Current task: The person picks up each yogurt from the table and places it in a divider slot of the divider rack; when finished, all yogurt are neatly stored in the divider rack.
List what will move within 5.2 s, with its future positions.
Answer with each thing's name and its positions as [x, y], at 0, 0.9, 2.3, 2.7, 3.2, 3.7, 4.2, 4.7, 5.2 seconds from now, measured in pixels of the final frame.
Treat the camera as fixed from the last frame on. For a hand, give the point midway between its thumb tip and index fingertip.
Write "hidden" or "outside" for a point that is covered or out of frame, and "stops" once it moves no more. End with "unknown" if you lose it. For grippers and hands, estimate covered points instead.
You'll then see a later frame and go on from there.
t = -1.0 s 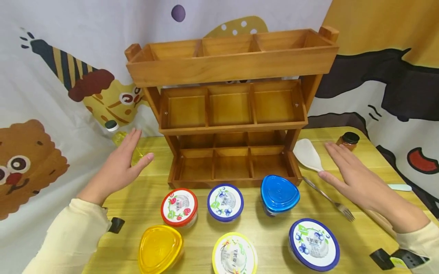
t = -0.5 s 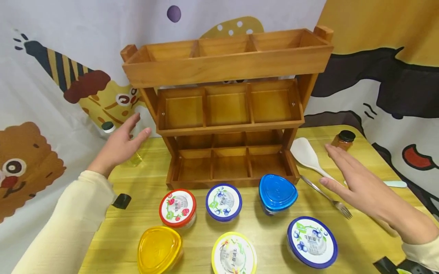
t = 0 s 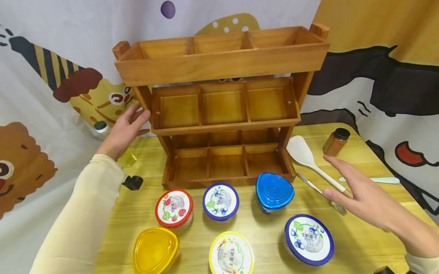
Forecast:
yogurt cup with blue triangular lid: [274, 192] [274, 192] [272, 191] [272, 191] [276, 175] [275, 153] [269, 151] [267, 153] [265, 154]
left hand: [144, 106] [156, 106] stops
right hand: [325, 174] [317, 193] [269, 189] [268, 189] [276, 172] [278, 148] [271, 145] [269, 146] [266, 147]

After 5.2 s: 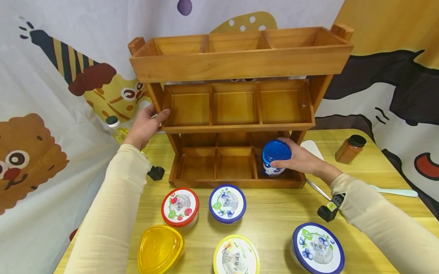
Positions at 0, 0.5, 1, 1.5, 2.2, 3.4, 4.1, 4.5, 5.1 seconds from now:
right hand: [277, 150] [276, 150] [290, 148] [309, 158] [315, 196] [314, 236] [312, 242] [311, 237] [309, 241]

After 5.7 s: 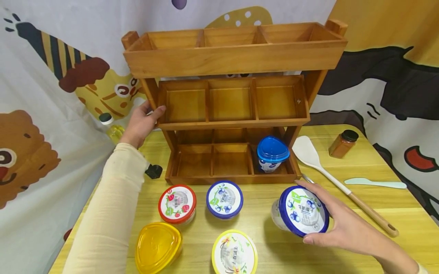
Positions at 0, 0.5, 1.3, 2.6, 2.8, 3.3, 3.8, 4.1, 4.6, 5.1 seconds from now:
blueberry yogurt cup with round lid: [302, 212] [287, 181] [249, 156] [229, 154] [228, 154] [228, 156] stops
right hand: [301, 208] [288, 179] [249, 153] [229, 148] [228, 150] [229, 151] [229, 149] [229, 147] [230, 151] [229, 172]

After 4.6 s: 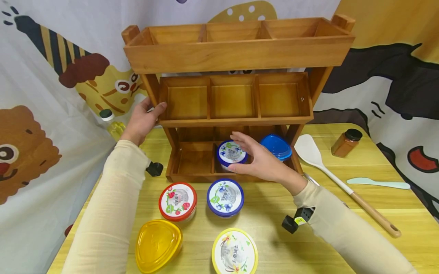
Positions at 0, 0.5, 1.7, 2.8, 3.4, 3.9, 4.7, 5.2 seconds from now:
blueberry yogurt cup with round lid: [225, 197] [225, 197] [225, 197] [225, 198] [225, 198] [226, 198] [225, 185] [218, 166]
right hand: [232, 150] [230, 171] [231, 196] [229, 197] [229, 197] [229, 197] [229, 183] [222, 164]

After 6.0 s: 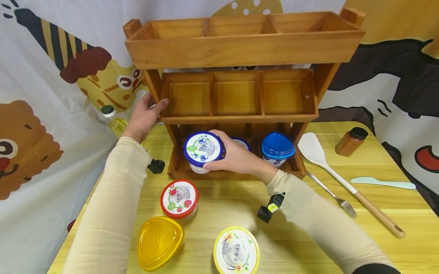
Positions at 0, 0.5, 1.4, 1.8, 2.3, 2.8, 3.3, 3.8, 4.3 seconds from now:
blueberry yogurt cup with round lid: [203, 151] [195, 147] stops
right hand: [207, 148] [197, 145] [195, 146] [195, 148] [195, 147] [189, 145] [187, 142] [179, 166] [179, 182]

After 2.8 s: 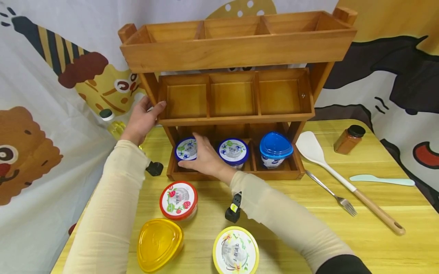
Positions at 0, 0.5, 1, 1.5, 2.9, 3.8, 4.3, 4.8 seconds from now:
strawberry yogurt cup with red lid: [178, 200] [178, 200] [178, 200] [178, 200] [177, 200] [192, 171] [209, 151] [240, 122]
right hand: [187, 147] [185, 144] [177, 168] [177, 184] [177, 201] [193, 169] [214, 149] [247, 119]

